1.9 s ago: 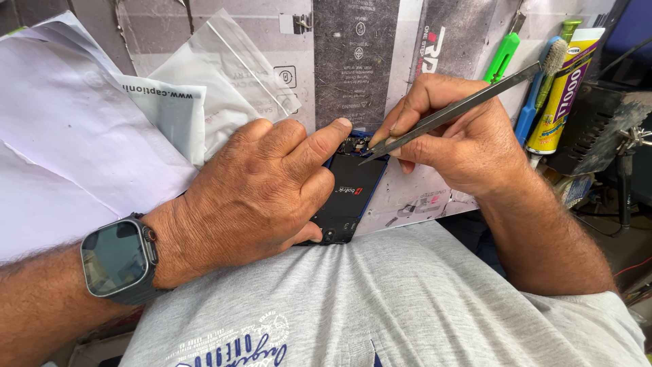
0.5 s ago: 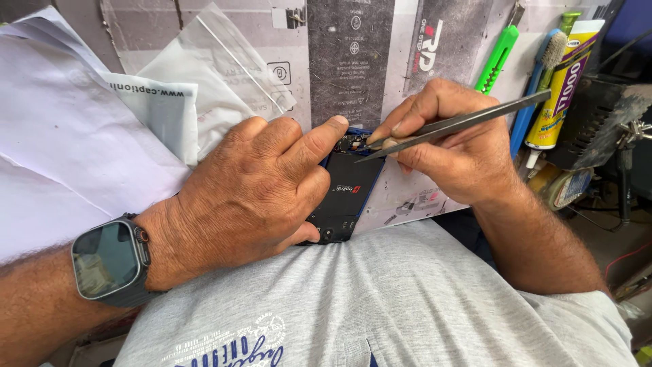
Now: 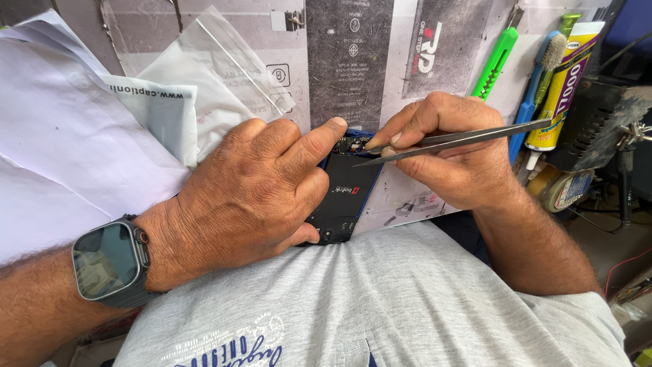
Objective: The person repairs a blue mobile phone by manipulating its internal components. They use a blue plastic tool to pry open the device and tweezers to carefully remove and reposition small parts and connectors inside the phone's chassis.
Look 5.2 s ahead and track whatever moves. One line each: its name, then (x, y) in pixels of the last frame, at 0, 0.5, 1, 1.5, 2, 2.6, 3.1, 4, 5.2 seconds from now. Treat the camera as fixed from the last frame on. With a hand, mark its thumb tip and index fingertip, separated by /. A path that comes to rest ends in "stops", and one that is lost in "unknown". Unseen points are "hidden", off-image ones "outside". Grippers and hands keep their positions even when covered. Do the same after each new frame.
metal tweezers: (458, 142) (447, 131) (464, 155) (498, 153) (467, 163) (490, 155) (407, 181) (361, 164) (403, 198)
left hand: (314, 248)/(299, 187) (316, 249)/(298, 187) (317, 246)/(300, 184) (316, 249)/(302, 183) (317, 250)/(307, 183) (318, 231)/(325, 166) (305, 212)/(329, 164) (308, 209)/(328, 165) (323, 196)/(320, 172)
right hand: (390, 154)/(407, 146) (386, 166)/(392, 155) (395, 173)/(405, 162) (443, 169)/(443, 153) (413, 182)/(424, 172) (445, 164)/(453, 147) (353, 166)/(354, 142) (332, 147)/(328, 131) (361, 178)/(367, 159)

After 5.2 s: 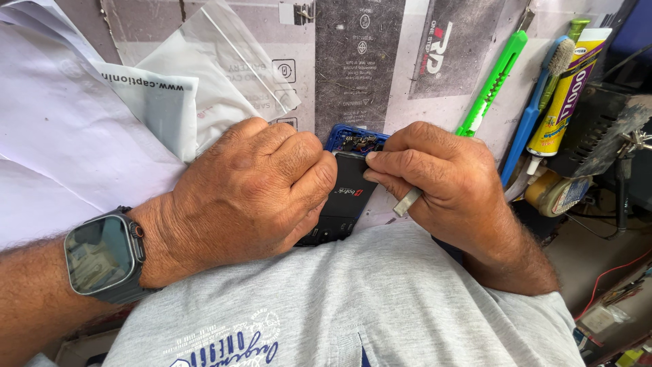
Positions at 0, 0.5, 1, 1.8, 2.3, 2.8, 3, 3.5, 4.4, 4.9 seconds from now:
metal tweezers: (409, 200) (406, 206) (411, 206) (404, 208) (396, 206) (405, 197) (403, 195) (370, 213) (386, 153) (427, 138)
left hand: (327, 195)/(325, 171) (325, 195)/(324, 173) (335, 183)/(330, 169) (328, 184)/(338, 165) (327, 196)/(337, 166) (330, 191)/(341, 161) (323, 192)/(335, 161) (315, 179)/(325, 158) (329, 213)/(334, 124) (327, 219)/(343, 118)
right hand: (366, 177)/(373, 159) (365, 179)/(370, 162) (363, 173)/(374, 162) (357, 188)/(375, 165) (355, 190)/(372, 169) (352, 189)/(374, 168) (356, 188)/(375, 170) (357, 181)/(358, 156) (360, 167)/(378, 120) (373, 169)/(390, 129)

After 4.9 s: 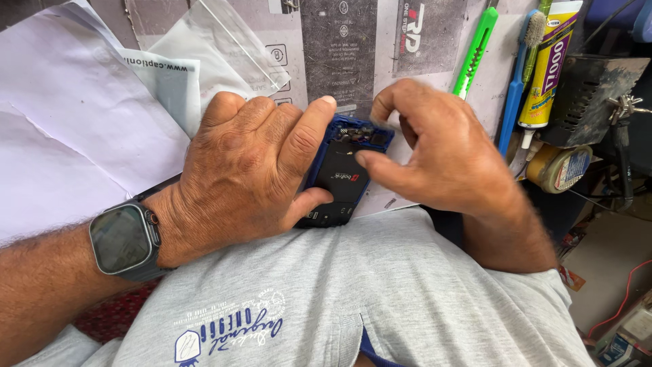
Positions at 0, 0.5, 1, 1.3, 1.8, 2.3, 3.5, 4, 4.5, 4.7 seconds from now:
blue mobile phone: (341, 172) (358, 146) (351, 155) (352, 152) (355, 152) (356, 153) (354, 156) stops
metal tweezers: (414, 120) (457, 101) (451, 101) (556, 119) (426, 84) (423, 80) (423, 88) (420, 88) (430, 73) (429, 77)
black phone battery: (342, 173) (357, 147) (353, 156) (353, 151) (356, 152) (356, 153) (354, 155) stops
left hand: (324, 207)/(331, 101) (315, 163)/(318, 56) (335, 130)/(353, 95) (335, 121)/(355, 84) (342, 121)/(354, 93) (351, 96)/(349, 96) (346, 101)/(345, 103) (347, 101)/(346, 106) (333, 128)/(352, 96) (333, 123)/(349, 98)
right hand: (366, 156)/(380, 116) (394, 130)/(404, 82) (394, 119)/(408, 87) (460, 105)/(459, 103) (371, 101)/(378, 73) (370, 101)/(373, 76) (378, 105)/(374, 86) (375, 105)/(375, 88) (382, 97)/(379, 85) (379, 102)/(375, 86)

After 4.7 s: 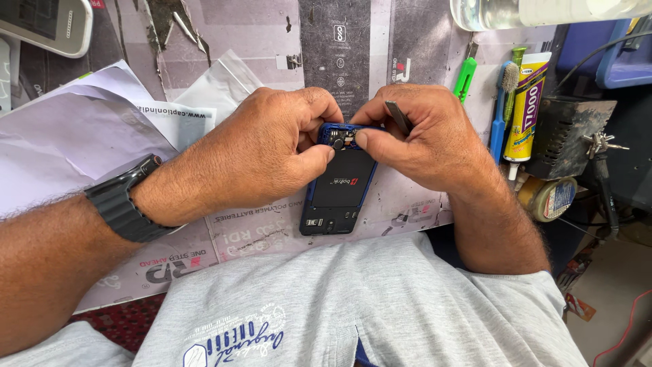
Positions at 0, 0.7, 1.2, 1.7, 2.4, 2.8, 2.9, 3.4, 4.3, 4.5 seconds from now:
metal tweezers: (398, 118) (388, 123) (383, 123) (401, 121) (397, 116) (398, 172) (390, 174) (382, 165) (359, 98) (359, 98)
left hand: (325, 151)/(337, 134) (331, 140)/(339, 132) (329, 136)/(336, 135) (330, 139)/(331, 136) (321, 157)/(336, 133) (317, 155)/(334, 132) (315, 157)/(334, 134) (320, 163)/(333, 142) (317, 150)/(334, 128) (318, 148)/(330, 122)
right hand: (362, 139)/(358, 127) (348, 144)/(358, 131) (345, 145)/(356, 133) (363, 143)/(356, 129) (359, 136)/(360, 120) (361, 170)/(367, 149) (354, 171)/(357, 153) (345, 159)/(347, 145) (388, 137)/(392, 110) (358, 164)/(368, 130)

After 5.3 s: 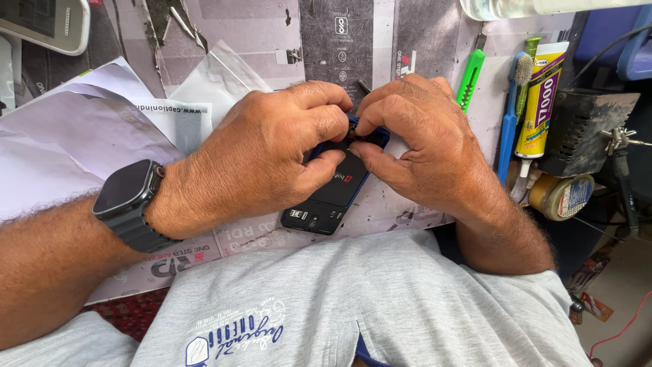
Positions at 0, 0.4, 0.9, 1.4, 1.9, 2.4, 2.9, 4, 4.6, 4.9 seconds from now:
left hand: (338, 155)/(340, 137) (332, 140)/(327, 137) (328, 140)/(312, 143) (328, 147)/(315, 141) (324, 140)/(315, 143) (329, 143)/(321, 138) (326, 143)/(321, 136) (331, 145)/(349, 121) (321, 159)/(345, 127) (320, 154)/(341, 129)
right hand: (356, 148)/(366, 129) (358, 149)/(369, 134) (357, 151)/(366, 131) (355, 153)/(364, 132) (354, 153)/(363, 132) (352, 152)/(362, 129) (350, 156)/(363, 135) (351, 161)/(366, 141) (352, 159)/(355, 134) (353, 168)/(355, 149)

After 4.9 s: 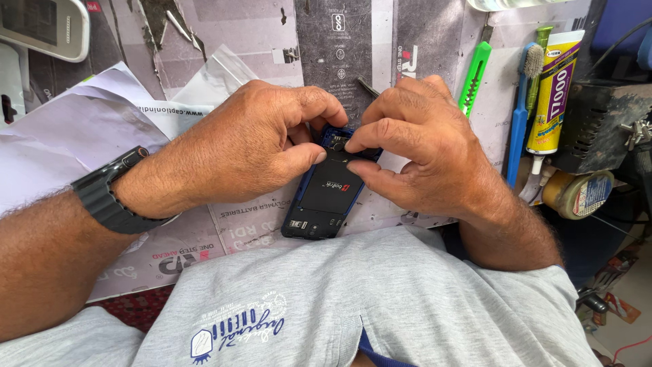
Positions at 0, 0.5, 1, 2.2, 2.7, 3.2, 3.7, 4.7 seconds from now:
left hand: (321, 153)/(343, 127) (319, 149)/(341, 124) (321, 150)/(342, 124) (315, 149)/(329, 132) (316, 158)/(323, 148) (329, 157)/(327, 147) (326, 159)/(319, 162) (332, 153)/(321, 148)
right hand: (355, 166)/(356, 147) (342, 168)/(333, 158) (340, 165)/(336, 155) (347, 162)/(346, 154) (344, 153)/(349, 147) (342, 151)/(350, 140) (339, 149)/(345, 140) (352, 161)/(349, 122)

